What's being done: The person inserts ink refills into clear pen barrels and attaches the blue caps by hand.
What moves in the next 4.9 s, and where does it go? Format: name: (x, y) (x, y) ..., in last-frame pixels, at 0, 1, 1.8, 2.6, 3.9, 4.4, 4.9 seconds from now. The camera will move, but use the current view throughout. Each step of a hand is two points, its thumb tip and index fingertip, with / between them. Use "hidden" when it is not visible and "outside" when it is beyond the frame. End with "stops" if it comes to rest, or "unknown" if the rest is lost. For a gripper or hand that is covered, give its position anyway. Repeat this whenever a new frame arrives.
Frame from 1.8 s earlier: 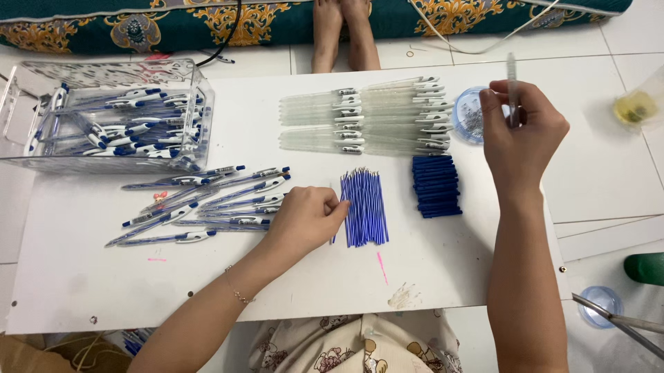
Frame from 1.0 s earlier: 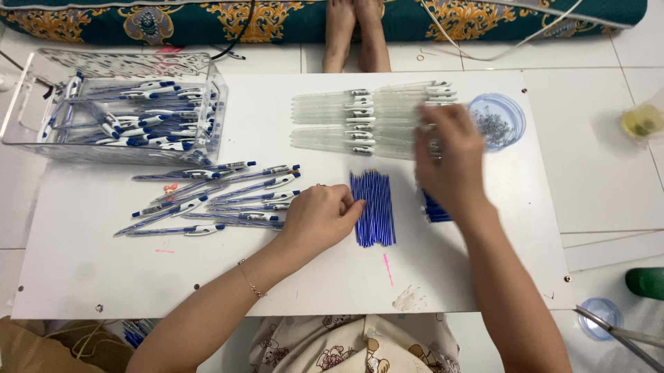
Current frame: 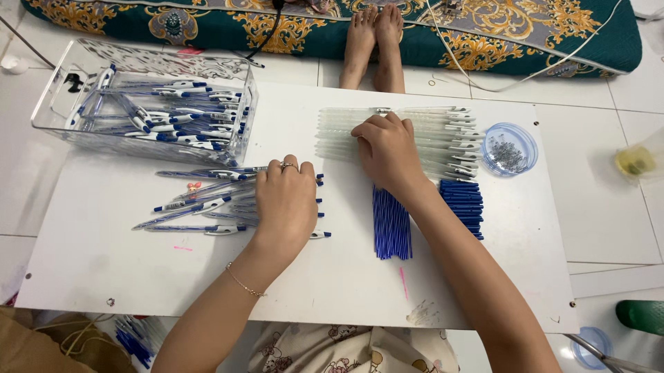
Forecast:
clear pen barrel with white clip: hidden (353, 188) (350, 187) (345, 186) (418, 194) (491, 157) (478, 147)
blue pen cap: (320, 176) (392, 188) (402, 179) (466, 189) hidden hidden hidden
blue ink refill: hidden hidden hidden hidden (415, 194) (403, 203) (407, 200)
left hand: (297, 194)/(303, 180) (385, 189)/(387, 181) (386, 185)/(395, 175) (373, 186)/(379, 176) (367, 170)/(365, 165) (397, 209)/(409, 212) (397, 211)/(407, 207)
right hand: (364, 138)/(354, 135) (394, 186)/(392, 185) (426, 171)/(423, 173) (485, 196)/(480, 195) (411, 233)/(410, 171) (489, 149)/(474, 146) (450, 166)/(444, 162)

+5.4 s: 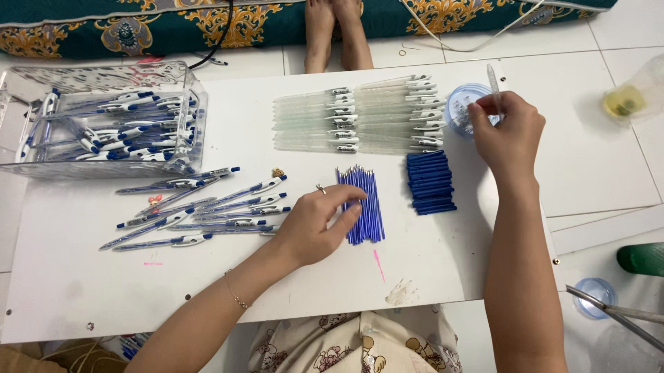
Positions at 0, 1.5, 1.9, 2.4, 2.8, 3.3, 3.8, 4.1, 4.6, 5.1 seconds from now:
clear pen barrel with white clip: (496, 95) (306, 127) (304, 127) hidden hidden hidden hidden hidden hidden hidden
left hand: (358, 202)/(365, 198) (349, 225)/(340, 195) (349, 261)/(348, 202) (350, 253)/(346, 202) (353, 254)/(348, 204) (367, 251)/(358, 199) (379, 252)/(376, 213) (387, 248)/(382, 226) (387, 247)/(384, 225) (382, 253)/(383, 223)
right hand: (475, 106)/(480, 102) (319, 129)/(315, 127) (316, 131)/(313, 128) (349, 163)/(327, 164) (354, 171)/(332, 165) (359, 173)/(343, 168) (364, 170)/(348, 169) (363, 169)/(350, 169) (365, 170)/(349, 169) (353, 170)/(334, 166)

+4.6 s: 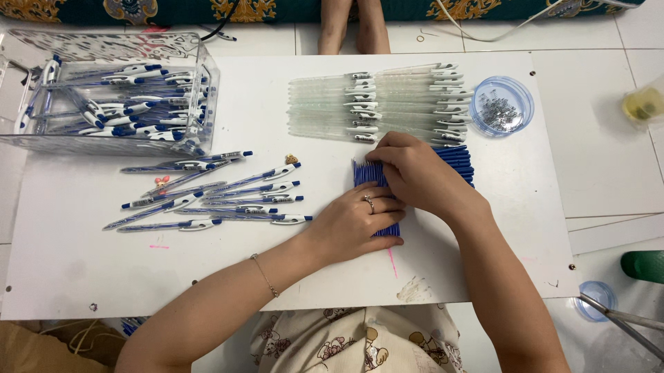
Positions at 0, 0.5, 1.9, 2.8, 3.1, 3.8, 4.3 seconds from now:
clear pen barrel with white clip: (256, 179) (256, 179) (254, 177) (318, 171) (317, 172) (299, 161) (316, 176)
blue pen cap: (297, 165) (297, 165) (295, 165) hidden hidden (438, 131) (447, 156)
left hand: (405, 242)/(403, 218) (400, 247)/(402, 216) (273, 173)/(273, 162) (345, 169)/(343, 168) (350, 168)/(347, 171) (332, 157)/(346, 143) (356, 170)/(364, 163)
right hand: (388, 159)/(370, 158) (375, 159)/(354, 153) (378, 162)/(365, 158) (364, 158)/(356, 158) (365, 153)/(370, 169) (458, 142)/(454, 120) (467, 161)/(459, 160)

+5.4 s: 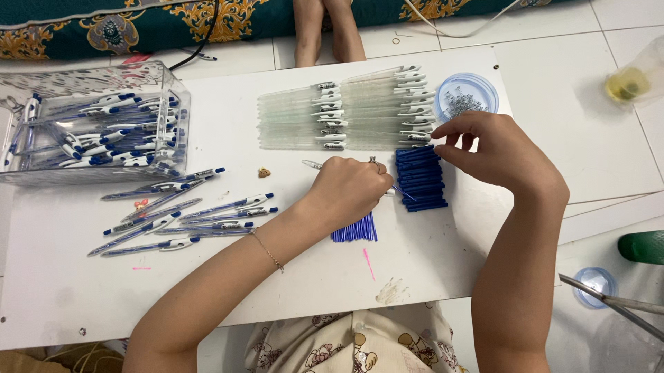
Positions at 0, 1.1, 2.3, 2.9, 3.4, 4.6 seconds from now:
clear pen barrel with white clip: (348, 178) (307, 193) (290, 187) (321, 206) (314, 187) (273, 119)
blue ink refill: (392, 185) (358, 218) (364, 206) hidden hidden hidden
left hand: (358, 181)/(366, 193) (330, 189)/(328, 218) (318, 191)/(337, 177) (346, 229)/(348, 232) (356, 220)/(346, 219) (299, 123)/(307, 116)
right hand: (439, 148)/(434, 142) (426, 223)/(417, 212) (372, 205)/(371, 204) (362, 239)/(357, 217) (359, 220)/(352, 206) (508, 75)/(487, 73)

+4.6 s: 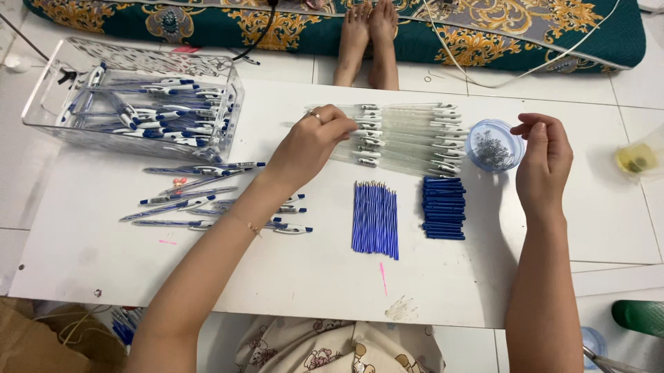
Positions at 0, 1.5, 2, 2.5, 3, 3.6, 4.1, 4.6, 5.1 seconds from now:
clear pen barrel with white clip: hidden (252, 198) (353, 188) (341, 182) (327, 180) (328, 182) (328, 183) (337, 218) (437, 191)
blue pen cap: (301, 196) (293, 190) (406, 194) (402, 181) (442, 208) (442, 219) (443, 221) hidden hidden
left hand: (346, 133)/(354, 128) (281, 189)/(275, 189) (392, 195)/(382, 192) (361, 182)/(382, 176) (344, 177)/(369, 178) (337, 181)/(367, 182) (363, 184)/(368, 183) (355, 242)/(356, 219) (390, 221)/(392, 207)
right hand: (541, 126)/(521, 120) (495, 140)/(474, 137) (402, 197)/(404, 192) (426, 178)/(425, 181) (459, 213)/(448, 211) (462, 224)/(456, 225) (462, 218)/(458, 219) (387, 252)/(376, 200) (469, 179)/(452, 170)

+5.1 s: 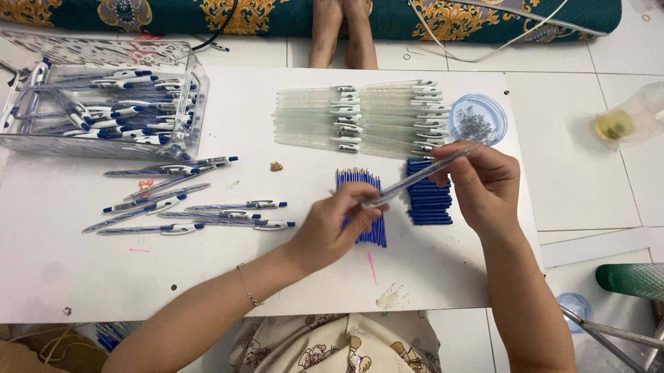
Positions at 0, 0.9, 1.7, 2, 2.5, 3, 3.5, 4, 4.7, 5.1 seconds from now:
clear pen barrel with white clip: (420, 176) (449, 146) (499, 114) (442, 120) (305, 131) (301, 130) hidden hidden hidden hidden
clear pen barrel with white clip: (247, 223) (247, 223) (247, 223) (247, 223) (259, 213) (275, 201) (294, 186) (311, 195) (282, 188) (286, 188)
blue pen cap: (290, 224) (290, 224) (290, 224) (290, 224) hidden hidden hidden hidden (407, 175) (423, 214)
blue ink refill: (420, 176) (394, 185) (339, 205) (339, 204) hidden hidden hidden hidden hidden hidden
left hand: (374, 211)/(374, 196) (370, 213)/(376, 204) (352, 230)/(354, 228) (354, 227)/(362, 215) (284, 211)/(282, 193) (274, 208)/(275, 193) (336, 179)/(333, 172) (353, 197)/(350, 188) (328, 180)/(345, 172) (330, 181)/(352, 167)
right hand: (453, 160)/(435, 152) (429, 155)/(426, 145) (500, 119)/(497, 93) (437, 130)/(428, 119) (311, 133)/(312, 132) (306, 131)/(306, 130) (343, 172)/(337, 167) (362, 180)/(370, 208) (410, 186)/(417, 183) (443, 214)/(436, 209)

